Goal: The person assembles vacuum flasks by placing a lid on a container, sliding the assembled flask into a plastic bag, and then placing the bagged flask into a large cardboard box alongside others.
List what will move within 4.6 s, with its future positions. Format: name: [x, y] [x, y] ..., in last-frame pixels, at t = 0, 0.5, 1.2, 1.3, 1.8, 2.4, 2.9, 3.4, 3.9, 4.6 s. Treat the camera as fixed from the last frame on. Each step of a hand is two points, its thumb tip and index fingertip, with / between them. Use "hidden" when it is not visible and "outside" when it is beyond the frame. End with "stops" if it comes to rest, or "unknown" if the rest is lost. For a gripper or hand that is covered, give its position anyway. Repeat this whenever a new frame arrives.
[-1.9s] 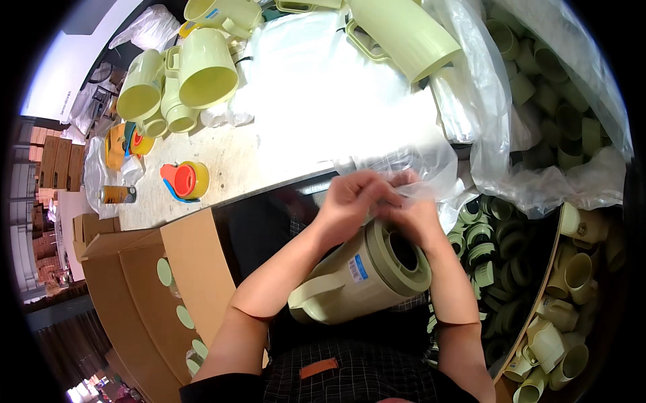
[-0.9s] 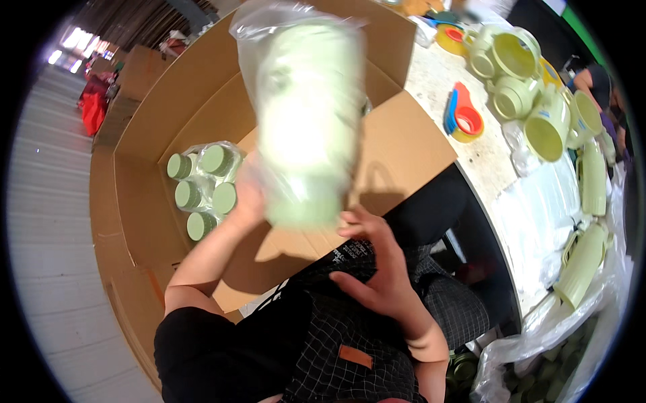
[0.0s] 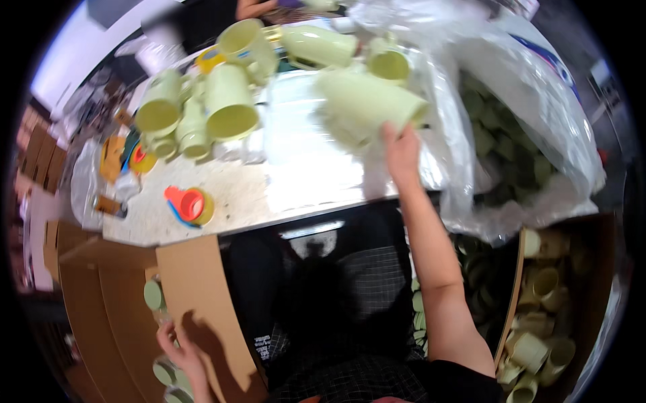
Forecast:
pale green flask body: [371, 106] [343, 287] [329, 262] [324, 286] [326, 286] [345, 278] [351, 314] [351, 309] [356, 301] [363, 289]
green cup-shaped lid: hidden hidden [387, 253] [386, 293] [333, 338] [322, 331] [319, 329] [314, 327] [310, 325] [322, 309]
left hand: [183, 337]/[171, 328] [304, 262]/[301, 261] [249, 255]/[264, 247] [246, 263]/[261, 257] [282, 222]/[303, 227] [312, 293]/[308, 269] [318, 308]/[325, 291] [341, 334]/[338, 306] [365, 240]/[363, 234] [324, 136]/[319, 135]
right hand: [386, 124]/[389, 120] [465, 133]/[464, 127] [410, 254]/[392, 222] [386, 313]/[386, 265] [405, 288]/[409, 282] [402, 299]/[407, 296] [393, 328]/[388, 289] [387, 301]/[386, 272] [390, 305]/[395, 258] [390, 300]/[388, 259]

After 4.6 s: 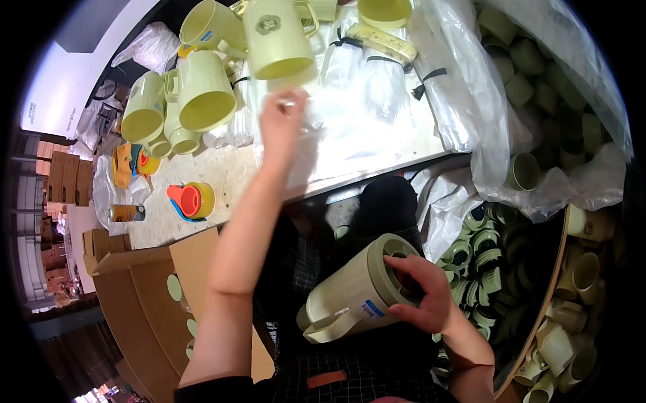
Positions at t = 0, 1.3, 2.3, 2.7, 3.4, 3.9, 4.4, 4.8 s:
pale green flask body: [358, 292] [352, 288] [170, 319] [199, 315] hidden hidden hidden hidden
pale green flask body: [275, 35] [275, 35] [275, 35] [275, 35] [339, 198] [328, 267] [326, 288] [299, 283]
green cup-shaped lid: [305, 318] hidden [224, 342] [193, 320] hidden hidden hidden hidden
green cup-shaped lid: hidden hidden hidden hidden [519, 163] [512, 175] [390, 329] [334, 348]
green ring-shaped flask base: [397, 270] [387, 261] [117, 299] hidden hidden hidden hidden hidden
clear plastic bag: [313, 136] [362, 158] [153, 312] [201, 312] hidden hidden hidden hidden
left hand: [309, 105]/[304, 105] [342, 196]/[349, 199] [194, 347]/[186, 334] [210, 331]/[216, 332] [223, 241]/[219, 221] [263, 256]/[274, 259] [256, 262]/[269, 255] [231, 262]/[257, 261]
right hand: [388, 309]/[388, 260] [370, 199]/[375, 190] [244, 378]/[204, 352] [286, 261]/[281, 239] [374, 112]/[357, 115] [502, 189]/[515, 173] [390, 338]/[396, 284] [376, 317]/[382, 294]

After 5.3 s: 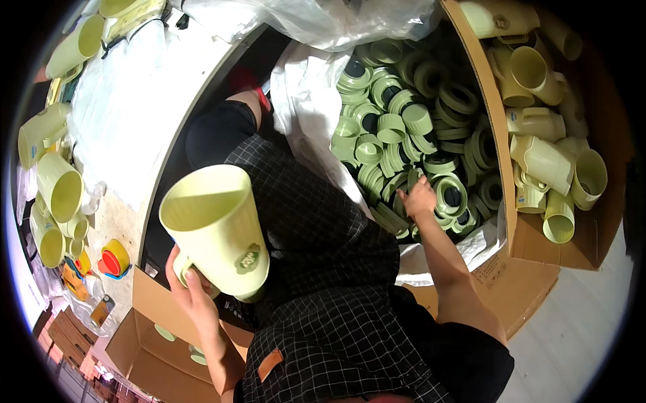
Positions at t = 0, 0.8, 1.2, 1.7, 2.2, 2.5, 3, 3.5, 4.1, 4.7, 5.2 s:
pale green flask body: [217, 232] [242, 256] [237, 259] [239, 247] [239, 231] [239, 231] [239, 231] [178, 265] [201, 390] [270, 369] hidden
green cup-shaped lid: [252, 293] hidden hidden [235, 289] [239, 281] [239, 281] [239, 281] [232, 276] [210, 379] [271, 374] hidden
green ring-shaped flask base: [414, 184] [229, 226] [218, 236] [238, 208] [233, 195] [233, 195] [233, 195] [143, 283] hidden hidden hidden
clear plastic bag: hidden hidden hidden [109, 146] [139, 131] [165, 135] [212, 159] [147, 279] [200, 402] [266, 368] hidden
left hand: [189, 268]/[179, 249] [222, 274]/[210, 254] [237, 281]/[199, 258] [141, 144]/[136, 149] [138, 123]/[146, 120] [138, 154]/[157, 151] [183, 205]/[160, 184] [223, 319]/[201, 319] [225, 395]/[222, 392] [272, 369]/[276, 366] [143, 321]/[129, 316]
right hand: [403, 192]/[423, 179] [260, 268]/[228, 227] [230, 264]/[208, 225] [233, 216]/[204, 170] [177, 123]/[177, 112] [192, 129]/[188, 116] [290, 133]/[286, 125] [245, 276]/[216, 252] [230, 401]/outside [185, 244]/[169, 234] [67, 172]/[59, 163]

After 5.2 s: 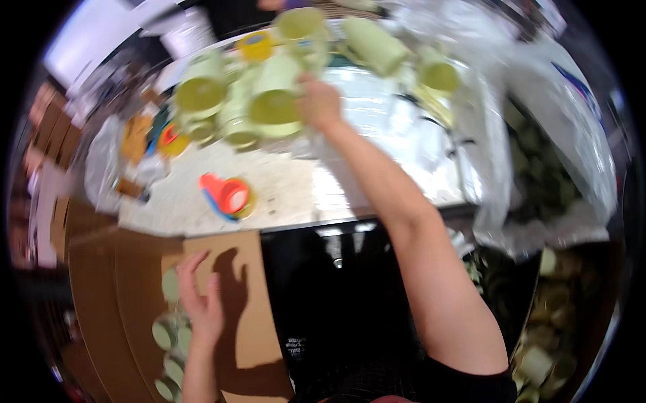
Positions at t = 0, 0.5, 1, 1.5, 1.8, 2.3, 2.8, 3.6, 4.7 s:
pale green flask body: [280, 93] [308, 187] [331, 201] [350, 281] [378, 294] [364, 290] [372, 290] [394, 315] [400, 315]
green cup-shaped lid: hidden hidden [507, 190] [401, 319] [392, 325] [378, 334] [365, 342] hidden [347, 339]
green ring-shaped flask base: hidden hidden hidden hidden hidden [440, 324] [444, 296] [434, 295] [450, 292]
left hand: [205, 277]/[194, 255] [280, 226]/[274, 210] [275, 218]/[279, 206] [326, 293]/[324, 271] [364, 290]/[355, 266] [355, 290]/[345, 275] [345, 297]/[343, 282] [372, 323]/[370, 304] [332, 261]/[328, 249]
right hand: [295, 103]/[298, 88] [507, 171]/[519, 163] [507, 196]/[520, 181] [397, 313]/[406, 288] [440, 317]/[446, 314] [432, 325]/[442, 322] [442, 296]/[455, 281] [438, 317]/[432, 285] [455, 274]/[432, 250]

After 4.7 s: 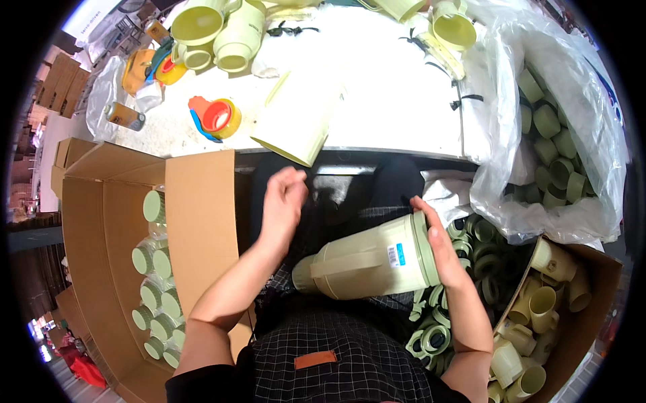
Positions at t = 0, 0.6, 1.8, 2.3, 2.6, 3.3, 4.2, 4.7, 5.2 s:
pale green flask body: [368, 262] [368, 248] [371, 239] [371, 239] [371, 239] [371, 239] [120, 228] [148, 216] [134, 214]
pale green flask body: [298, 111] [306, 43] [356, 16] [356, 16] [356, 16] [356, 16] [356, 16] [356, 16] [343, 64]
green cup-shaped lid: [305, 275] [328, 247] hidden hidden hidden hidden [142, 249] [142, 213] [131, 213]
green ring-shaped flask base: [427, 249] [419, 226] [425, 215] [425, 215] [425, 215] [425, 215] hidden hidden hidden
clear plastic bag: hidden hidden [410, 122] [412, 177] [416, 170] [435, 166] [108, 222] [152, 220] hidden
left hand: [305, 187]/[306, 175] [269, 54]/[265, 45] [404, 140]/[403, 147] [397, 136]/[390, 163] [398, 119]/[400, 135] [397, 163]/[394, 152] [136, 262]/[140, 255] [162, 238]/[158, 240] [222, 157]/[196, 125]
right hand: [436, 229]/[418, 198] [412, 216]/[402, 190] [408, 153]/[411, 147] [465, 177]/[462, 185] [462, 179]/[460, 182] [477, 168]/[476, 170] [228, 327]/[185, 293] [375, 127]/[384, 111] [396, 93]/[393, 100]

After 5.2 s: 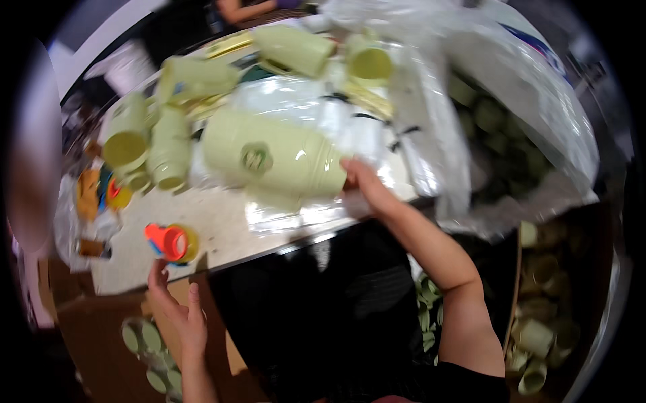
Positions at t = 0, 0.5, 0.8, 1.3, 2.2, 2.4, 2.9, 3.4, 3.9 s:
pale green flask body: [273, 156] [327, 317] [308, 276] [312, 314] [363, 313] [365, 312] [368, 334] [351, 350] [367, 335]
green cup-shaped lid: hidden [464, 90] [473, 125] [380, 296] [340, 356] [336, 362] hidden hidden hidden
green ring-shaped flask base: hidden hidden hidden hidden hidden hidden [430, 269] [398, 305] [405, 292]
left hand: [195, 292]/[160, 267] [276, 318]/[278, 309] [245, 297]/[253, 283] [248, 317]/[257, 309] [333, 341]/[324, 316] [331, 330]/[326, 308] [331, 338]/[336, 321] [329, 346]/[323, 325] [347, 351]/[332, 331]
right hand: [333, 167]/[333, 172] [464, 115]/[466, 102] [463, 131]/[478, 116] [379, 316]/[376, 275] [403, 353]/[409, 344] [412, 357]/[416, 346] [434, 297]/[437, 268] [400, 356]/[391, 319] [506, 281]/[466, 210]

